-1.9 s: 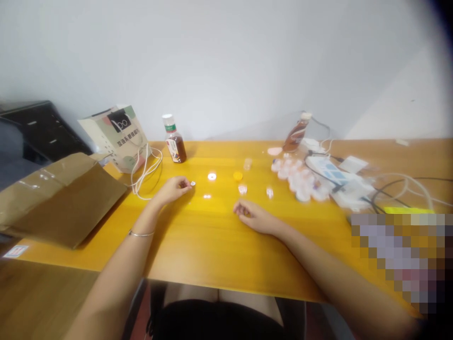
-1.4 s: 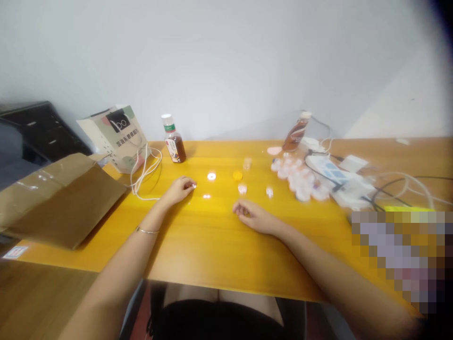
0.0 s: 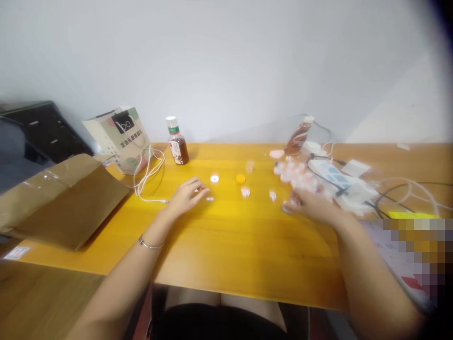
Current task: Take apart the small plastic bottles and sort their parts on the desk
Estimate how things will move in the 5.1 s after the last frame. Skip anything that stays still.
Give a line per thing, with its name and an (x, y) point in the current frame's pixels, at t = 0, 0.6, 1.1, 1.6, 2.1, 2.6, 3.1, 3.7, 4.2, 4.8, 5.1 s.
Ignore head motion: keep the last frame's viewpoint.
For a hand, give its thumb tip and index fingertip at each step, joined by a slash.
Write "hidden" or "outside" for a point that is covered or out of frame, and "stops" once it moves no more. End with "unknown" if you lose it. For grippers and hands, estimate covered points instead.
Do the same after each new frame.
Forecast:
round teal and white bottle base: (289, 206) (238, 216) (238, 214) (236, 211) (238, 217) stops
clear plastic cap: hidden hidden hidden hidden hidden (244, 213) (242, 213) (243, 212) (243, 212) (248, 163) (244, 164)
left hand: (207, 190)/(205, 193) (238, 226)/(232, 218) (238, 219)/(237, 218) (242, 218)/(238, 216) (245, 223)/(235, 220) (241, 226)/(239, 220) (240, 225)/(237, 221) (239, 226)/(238, 220) (239, 225)/(237, 221) (241, 227)/(239, 218) (241, 227)/(239, 216)
right hand: (286, 203)/(294, 203) (236, 225)/(240, 211) (242, 214)/(240, 207) (238, 211)/(245, 209) (236, 211)/(248, 216) (239, 217)/(240, 207) (240, 218)/(239, 200) (239, 219)/(238, 209) (238, 217)/(239, 206) (248, 162)/(251, 158) (240, 167)/(242, 161)

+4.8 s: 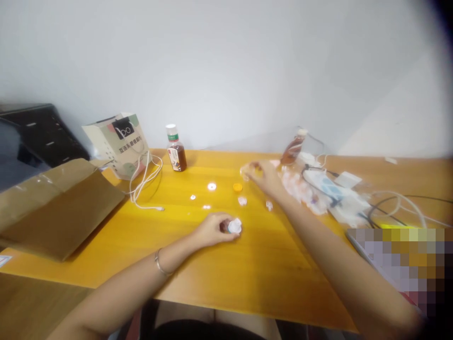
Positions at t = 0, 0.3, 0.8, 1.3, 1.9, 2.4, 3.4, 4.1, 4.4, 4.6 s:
round teal and white bottle base: (234, 228) (234, 228) (233, 224) (229, 218) (230, 219) (228, 219) (227, 219) (230, 228) (229, 234) (227, 235)
pale pink pump head: (237, 224) (237, 224) (235, 220) (232, 212) (235, 212) (233, 210) (231, 212) (240, 203) (246, 199) (244, 198)
left hand: (238, 237)/(236, 228) (238, 237)/(236, 226) (237, 232)/(234, 227) (236, 223)/(232, 218) (234, 222)/(230, 219) (232, 223)/(228, 220) (231, 222)/(224, 222) (236, 235)/(233, 227) (231, 241)/(233, 230) (226, 244)/(233, 235)
right hand: (245, 172)/(249, 167) (237, 176)/(239, 170) (247, 179)/(244, 184) (232, 213)/(230, 214) (235, 213)/(232, 214) (232, 212)/(228, 213) (231, 210)/(229, 218) (241, 204)/(236, 209) (249, 200)/(246, 210) (244, 203)/(242, 207)

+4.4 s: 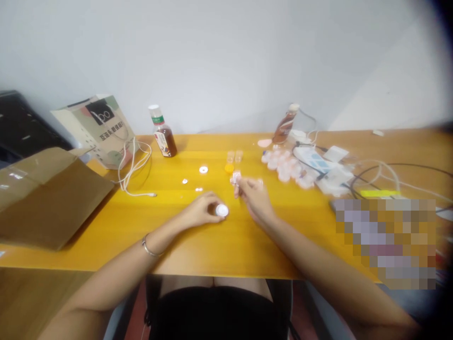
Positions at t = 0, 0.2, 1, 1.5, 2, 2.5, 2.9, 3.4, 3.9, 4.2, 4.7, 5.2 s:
pale pink pump head: (236, 177) (234, 176) (223, 188) (222, 190) (225, 193) (226, 193) (225, 193) (225, 190) (245, 173) (232, 180) (230, 182) (229, 182)
left hand: (224, 217)/(226, 208) (219, 221)/(225, 212) (223, 190)/(224, 185) (222, 194)/(223, 189) (222, 197)/(227, 190) (221, 198)/(227, 193) (222, 196)/(227, 190) (221, 195)/(226, 188) (212, 190)/(218, 181) (217, 191)/(221, 183) (221, 192)/(221, 184) (224, 191)/(220, 178)
right hand: (239, 177)/(236, 187) (234, 181)/(232, 185) (226, 186)/(224, 192) (225, 191)/(220, 193) (226, 192)/(220, 191) (226, 192)/(219, 193) (227, 190)/(222, 192) (227, 189)/(226, 192) (248, 172)/(245, 176) (235, 179)/(235, 181) (233, 179)/(234, 180) (227, 189)/(224, 186)

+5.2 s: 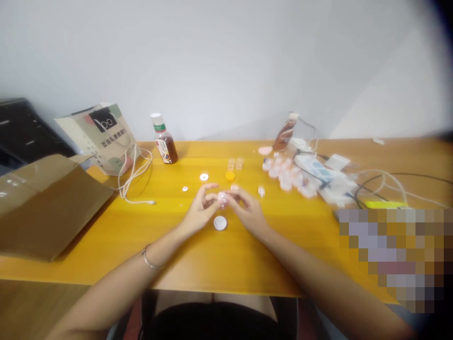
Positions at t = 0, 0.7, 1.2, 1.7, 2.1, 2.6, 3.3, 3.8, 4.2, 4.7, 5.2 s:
small white pump insert: (222, 197) (225, 202) (225, 202) (225, 201) (224, 201) (224, 200) (218, 197) (219, 197) (219, 198) (253, 184) (257, 189)
left hand: (224, 201)/(220, 187) (227, 202)/(226, 210) (224, 202)/(224, 214) (224, 201)/(225, 211) (221, 204)/(223, 201) (225, 206)/(230, 200) (219, 202)/(220, 195) (221, 202)/(222, 195) (219, 203)/(222, 195) (220, 202)/(222, 196) (218, 204)/(224, 202)
right hand: (227, 198)/(224, 195) (226, 199)/(227, 204) (227, 196)/(228, 205) (227, 196)/(226, 204) (225, 199)/(228, 202) (225, 198)/(229, 202) (235, 186)/(233, 185) (231, 189)/(230, 186) (221, 199)/(220, 192) (254, 181)/(251, 181) (259, 186)/(256, 187)

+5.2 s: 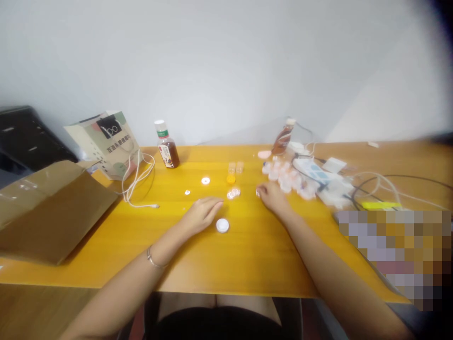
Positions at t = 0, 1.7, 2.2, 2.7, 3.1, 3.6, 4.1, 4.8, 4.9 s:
round teal and white bottle base: (222, 227) (224, 226) (225, 225) (224, 226) (226, 223) stops
white plastic bottle collar: (222, 225) hidden (238, 180) stops
left hand: (220, 206)/(226, 204) (223, 233)/(225, 222) (222, 232)/(225, 223) (224, 232)/(224, 220) (226, 226)/(225, 222) (230, 222)/(226, 220) (228, 223)/(222, 223) (197, 197)/(196, 199) (195, 197)/(195, 199)

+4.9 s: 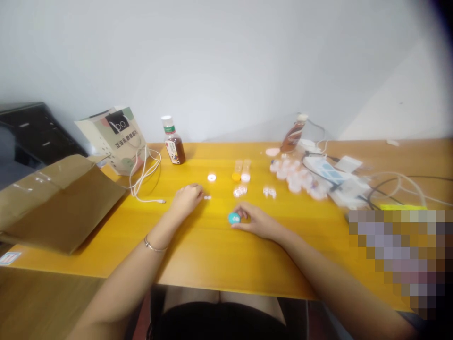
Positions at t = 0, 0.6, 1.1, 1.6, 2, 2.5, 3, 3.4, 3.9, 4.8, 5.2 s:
left hand: (202, 193)/(201, 196) (206, 196)/(209, 198) (237, 223)/(240, 220) (235, 219)/(235, 218) (237, 218)/(233, 218) (227, 207)/(225, 205) (209, 195)/(207, 196) (213, 198)/(211, 199) (232, 216)/(230, 214) stops

